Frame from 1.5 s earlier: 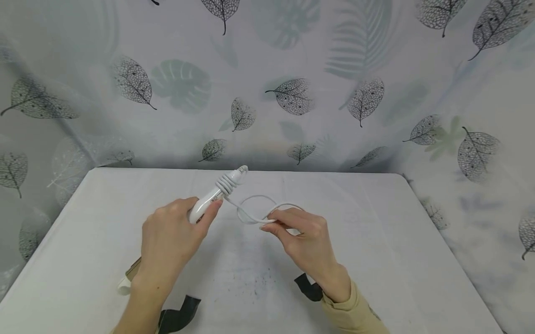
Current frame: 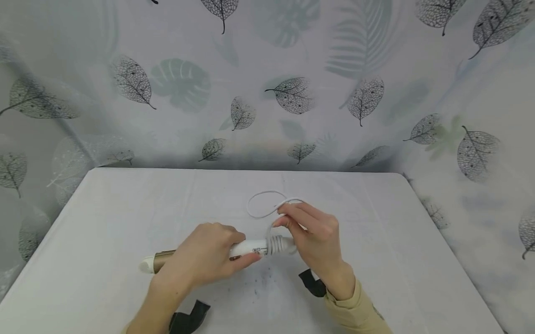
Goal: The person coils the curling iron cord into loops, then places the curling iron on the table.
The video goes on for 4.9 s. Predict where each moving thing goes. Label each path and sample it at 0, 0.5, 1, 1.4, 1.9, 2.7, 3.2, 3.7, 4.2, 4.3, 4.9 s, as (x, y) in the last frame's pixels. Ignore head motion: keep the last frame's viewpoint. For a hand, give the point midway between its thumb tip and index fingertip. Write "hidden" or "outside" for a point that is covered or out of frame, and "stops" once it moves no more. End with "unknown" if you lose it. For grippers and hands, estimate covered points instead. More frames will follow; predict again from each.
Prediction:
white and gold curling iron with cord: (224, 254) (232, 257) (235, 256) (237, 251) (232, 240) (220, 223) (215, 219) (201, 212) (208, 212) (206, 212) (202, 226)
left hand: (247, 259) (248, 268) (252, 267) (256, 259) (255, 240) (240, 216) (235, 213) (219, 205) (225, 208) (226, 207) (223, 217)
right hand: (276, 219) (278, 223) (281, 224) (278, 224) (277, 228) (264, 236) (266, 243) (270, 246) (294, 226) (295, 223) (286, 211)

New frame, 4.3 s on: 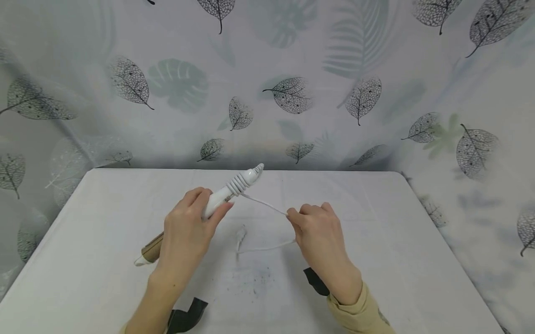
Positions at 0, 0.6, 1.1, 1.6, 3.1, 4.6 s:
white and gold curling iron with cord: (204, 212) (200, 226) (214, 242) (222, 250) (235, 250) (226, 224)
left hand: (224, 207) (221, 217) (238, 239) (247, 252) (254, 254) (247, 217)
right hand: (293, 222) (284, 210) (278, 215) (270, 217) (278, 217) (277, 222)

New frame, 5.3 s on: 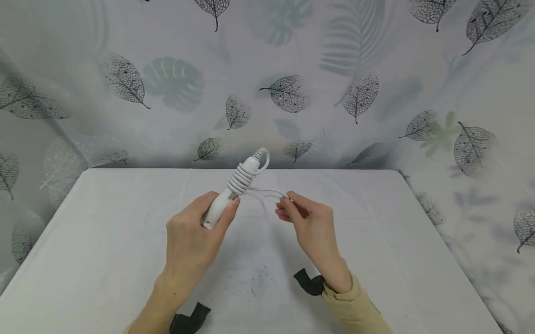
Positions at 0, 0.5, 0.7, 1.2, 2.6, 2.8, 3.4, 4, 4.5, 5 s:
white and gold curling iron with cord: (211, 217) (204, 215) (210, 221) (227, 242) (239, 253) (234, 242) (224, 230) (231, 220) (233, 223) (237, 220)
left hand: (231, 205) (221, 209) (227, 217) (244, 244) (257, 256) (254, 244) (246, 226) (247, 218) (240, 222) (251, 219)
right hand: (282, 203) (273, 212) (276, 211) (267, 227) (270, 223) (271, 231) (275, 235) (279, 238) (279, 236) (288, 241)

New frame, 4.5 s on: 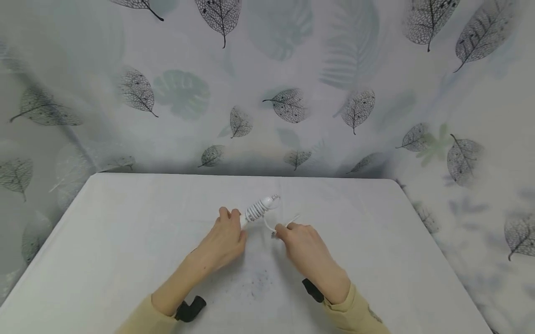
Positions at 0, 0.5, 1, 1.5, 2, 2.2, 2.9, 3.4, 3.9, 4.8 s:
white and gold curling iron with cord: (236, 226) (240, 224) (252, 223) (241, 212) (233, 214) (234, 220) (247, 234) (248, 234) (251, 238) (260, 237)
left hand: (243, 226) (254, 223) (265, 223) (253, 211) (247, 208) (248, 215) (261, 234) (262, 233) (265, 237) (271, 242)
right hand: (280, 240) (289, 245) (288, 244) (278, 251) (278, 232) (277, 230) (270, 226) (264, 226) (262, 228) (284, 223)

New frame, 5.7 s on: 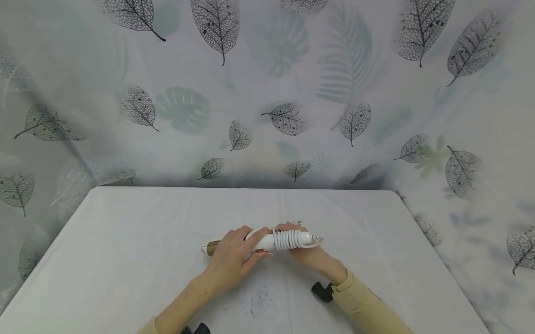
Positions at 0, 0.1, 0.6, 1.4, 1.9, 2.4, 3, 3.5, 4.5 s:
white and gold curling iron with cord: (258, 244) (258, 243) (249, 235) (234, 225) (231, 227) (234, 249) (250, 265) (259, 265) (254, 242)
left hand: (273, 244) (272, 243) (264, 233) (247, 222) (243, 224) (247, 247) (265, 269) (273, 270) (267, 245)

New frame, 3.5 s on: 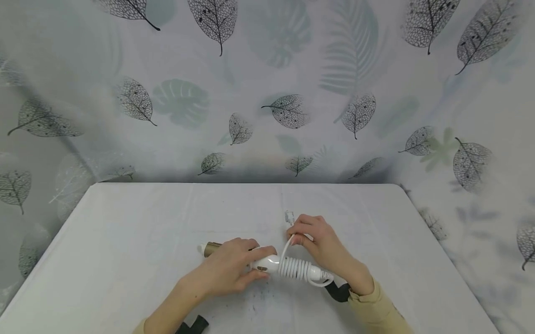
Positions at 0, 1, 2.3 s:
white and gold curling iron with cord: (260, 263) (255, 240) (245, 257)
left hand: (274, 267) (269, 242) (259, 255)
right hand: (291, 241) (281, 243) (279, 269)

